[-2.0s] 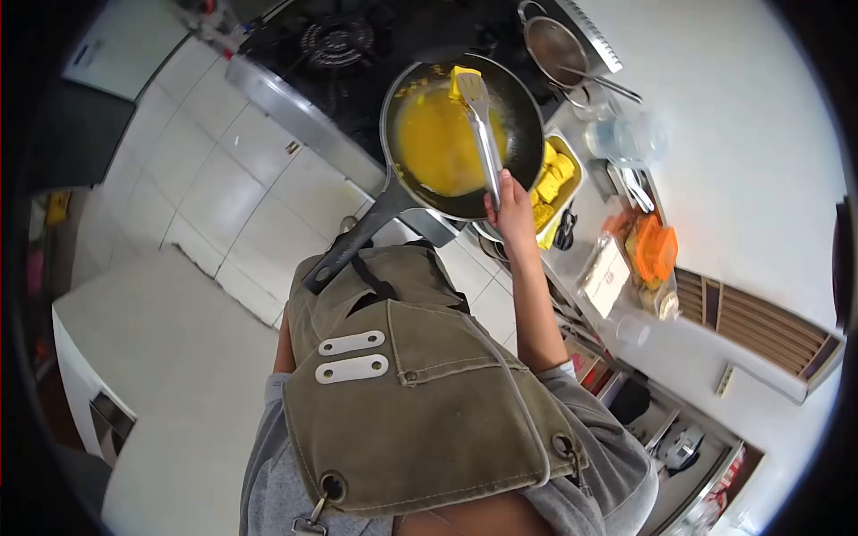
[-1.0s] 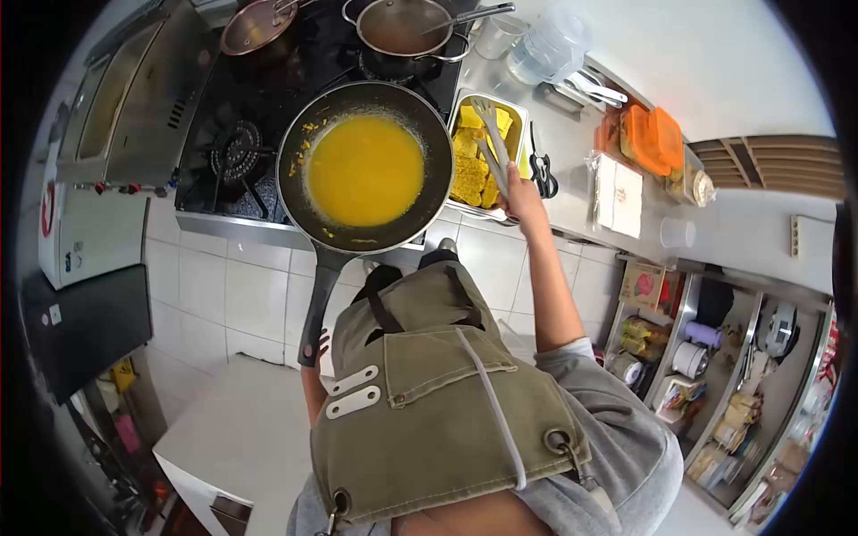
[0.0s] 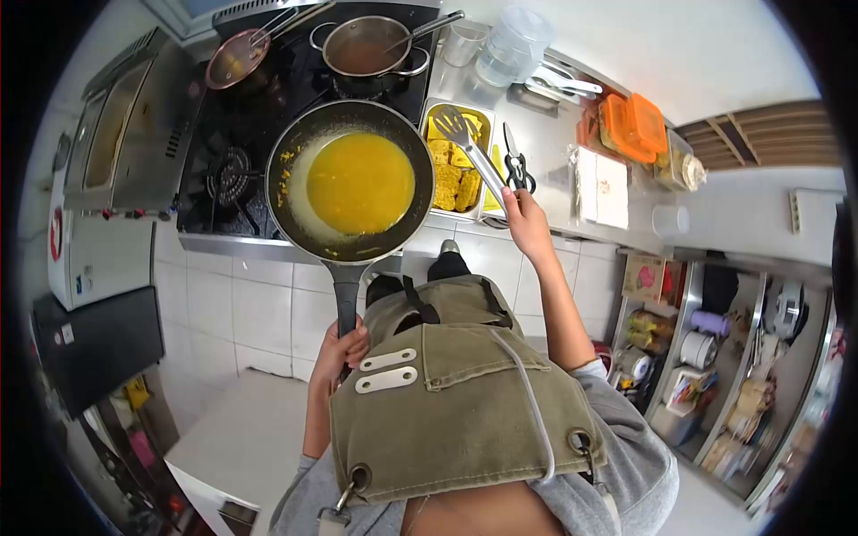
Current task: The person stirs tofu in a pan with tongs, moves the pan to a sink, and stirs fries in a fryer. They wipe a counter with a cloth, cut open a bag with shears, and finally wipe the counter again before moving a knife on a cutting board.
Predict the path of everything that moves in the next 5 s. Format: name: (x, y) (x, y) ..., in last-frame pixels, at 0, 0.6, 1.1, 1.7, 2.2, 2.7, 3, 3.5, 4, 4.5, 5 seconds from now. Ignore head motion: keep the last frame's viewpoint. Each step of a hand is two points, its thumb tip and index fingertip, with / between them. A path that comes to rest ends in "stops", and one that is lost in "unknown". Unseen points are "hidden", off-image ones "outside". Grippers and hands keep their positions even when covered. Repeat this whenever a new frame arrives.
black frying pan: (350, 182) (388, 155) (395, 146) (403, 136) (400, 135) (404, 137) (406, 135) (409, 137) (405, 133) (407, 131) (426, 127)
metal slotted tongs: (477, 157) (492, 115) (490, 109) (496, 111) (498, 113) (503, 119) (506, 119) (514, 122) (556, 99) (539, 107) (540, 113)
left hand: (365, 328)/(358, 331) (452, 305)/(442, 312) unknown
right hand: (505, 189)/(510, 203) (535, 143)/(533, 158) (536, 131)/(535, 149) (540, 133)/(539, 151) (541, 135)/(540, 156) (544, 138)/(543, 158) (547, 139)/(545, 160) (554, 139)/(547, 161) (587, 116)/(558, 140) (566, 136)/(542, 148) (564, 139)/(549, 158)

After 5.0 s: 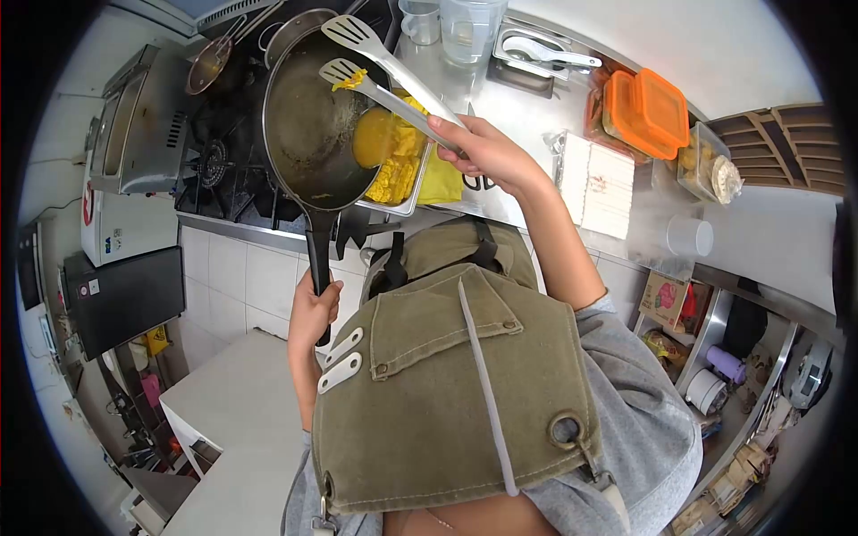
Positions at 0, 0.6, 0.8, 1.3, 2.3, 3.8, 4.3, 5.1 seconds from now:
black frying pan: (326, 121) (328, 116) (327, 116) (304, 133) (191, 291) (132, 393) (122, 410) (123, 396)
metal slotted tongs: (399, 91) (438, 99) (456, 109) (437, 121) (198, 312) (96, 372) (96, 382) (107, 392)
left hand: (341, 284)/(330, 284) (338, 290)/(328, 291) (337, 294)/(328, 297) (345, 301)/(335, 305) (252, 375)/(251, 379) (127, 390)/(129, 393) (118, 410)/(119, 412) (122, 402)/(123, 404)
right hand: (430, 119)/(433, 145) (475, 132)/(475, 159) (487, 141)/(486, 167) (469, 151)/(468, 179) (224, 322)/(211, 302) (95, 368)/(98, 365) (95, 377)/(99, 377) (107, 393)/(111, 392)

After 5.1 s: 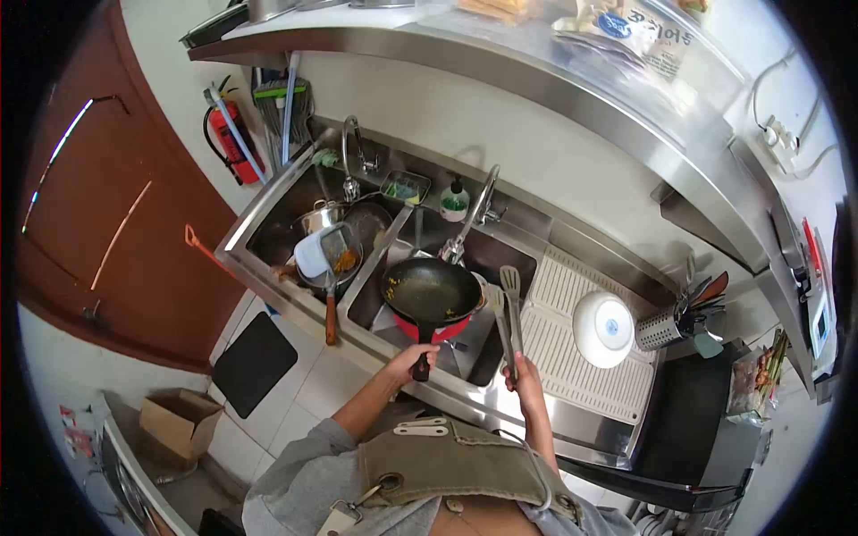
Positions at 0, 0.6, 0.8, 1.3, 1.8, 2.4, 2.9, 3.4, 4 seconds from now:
metal slotted tongs: (511, 326) (463, 289) (451, 284) (448, 288) (469, 308) (500, 344) outside hidden hidden
left hand: (438, 346)/(430, 350) (455, 336)/(452, 345) (459, 342)/(461, 345) (473, 358)/(479, 358) (441, 371)/(451, 376) (510, 492)/(514, 493) outside outside outside
right hand: (520, 351)/(507, 363) (468, 306)/(483, 308) (459, 303)/(475, 296) (457, 317)/(472, 314) (474, 336)/(490, 330) (522, 384)/(508, 389) outside unknown

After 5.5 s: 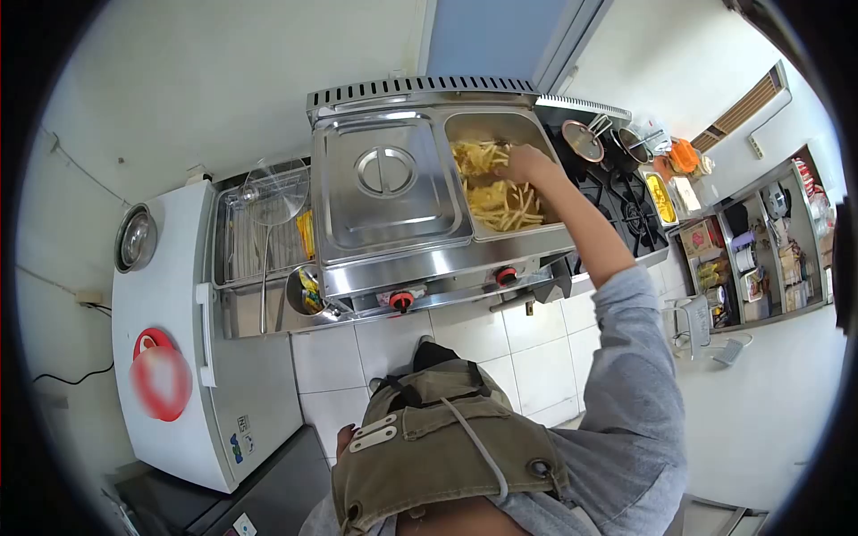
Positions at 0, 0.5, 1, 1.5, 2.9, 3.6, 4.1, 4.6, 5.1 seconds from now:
metal slotted tongs: hidden (564, 217) (500, 217) (235, 259) (247, 248) (247, 248) hidden hidden hidden
left hand: (353, 420)/(356, 417) (346, 397)/(348, 397) (310, 411)/(315, 414) (277, 435)/(282, 435) (241, 274)/(257, 275) (423, 441)/(381, 442) (679, 390)/(655, 389) (716, 348)/(714, 353) (730, 284)/(728, 289)
right hand: (496, 173)/(516, 168) (584, 232)/(603, 233) (518, 261)/(486, 264) (221, 284)/(232, 277) (352, 397)/(372, 381) (481, 445)/(477, 449) (640, 459)/(624, 472) (729, 368)/(725, 369) (754, 314)/(750, 318)

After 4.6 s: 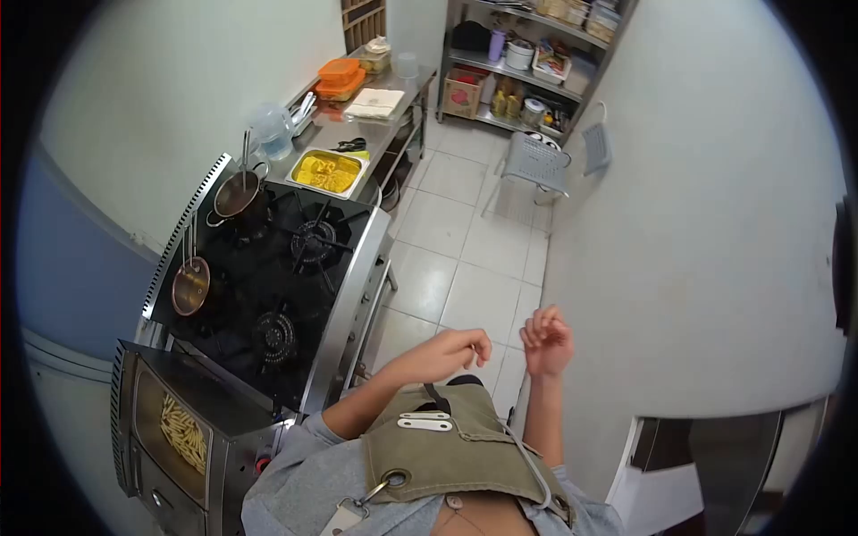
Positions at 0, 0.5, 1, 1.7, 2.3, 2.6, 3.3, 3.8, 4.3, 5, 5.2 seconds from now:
stacked containers with orange lids: (341, 79) (341, 79) (341, 79) (341, 75) (341, 80) (343, 79) (351, 76) stops
left hand: (480, 352)/(485, 357) (461, 167)/(466, 174) (403, 114)/(399, 120) (332, 70)/(322, 87) (323, 69)/(318, 83) (326, 76)/(321, 91) (357, 66)/(348, 84) (359, 55)/(348, 73) (345, 128)/(340, 136) (360, 185)/(359, 189) (360, 182)/(359, 186)
right hand: (556, 320)/(549, 329) (551, 137)/(549, 151) (484, 68)/(485, 74) (420, 40)/(422, 42) (383, 57)/(379, 66) (362, 61)/(359, 72) (385, 31)/(384, 28) (386, 44)/(386, 52) (396, 36)/(396, 34) (332, 121)/(320, 123) (331, 141)/(311, 141)

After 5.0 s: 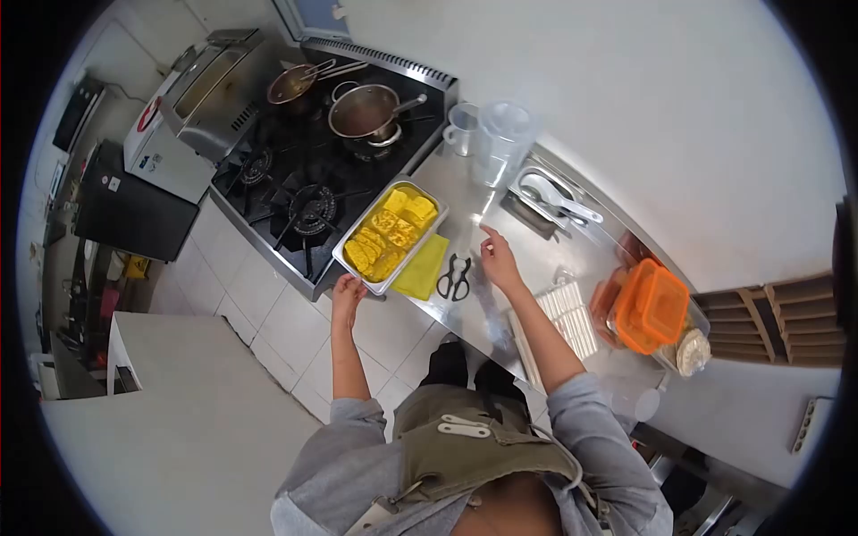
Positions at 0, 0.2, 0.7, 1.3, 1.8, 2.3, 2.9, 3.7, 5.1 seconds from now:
rectangular steel tray of yellow tofu: (390, 234) (391, 235) (391, 233) (397, 229) (397, 229) (398, 228) (398, 229) (398, 229) (524, 267)
yellow-green cloth: (422, 268) (422, 268) (418, 273) (451, 276) (440, 256) (414, 286) (438, 265) (479, 225) (479, 225)
left hand: (358, 277)/(355, 275) (358, 278)/(357, 276) (360, 275)/(359, 274) (369, 270)/(366, 272) (368, 269)/(366, 272) (370, 270)/(364, 271) (367, 273)/(366, 271) (363, 269)/(359, 264) (473, 275)/(475, 271)
right hand: (485, 250)/(483, 229) (457, 246)/(458, 214) (428, 268)/(437, 265) (471, 262)/(473, 262) (449, 241)/(443, 221) (421, 280)/(410, 257) (458, 252)/(449, 234) (451, 196)/(448, 193) (585, 277)/(582, 273)

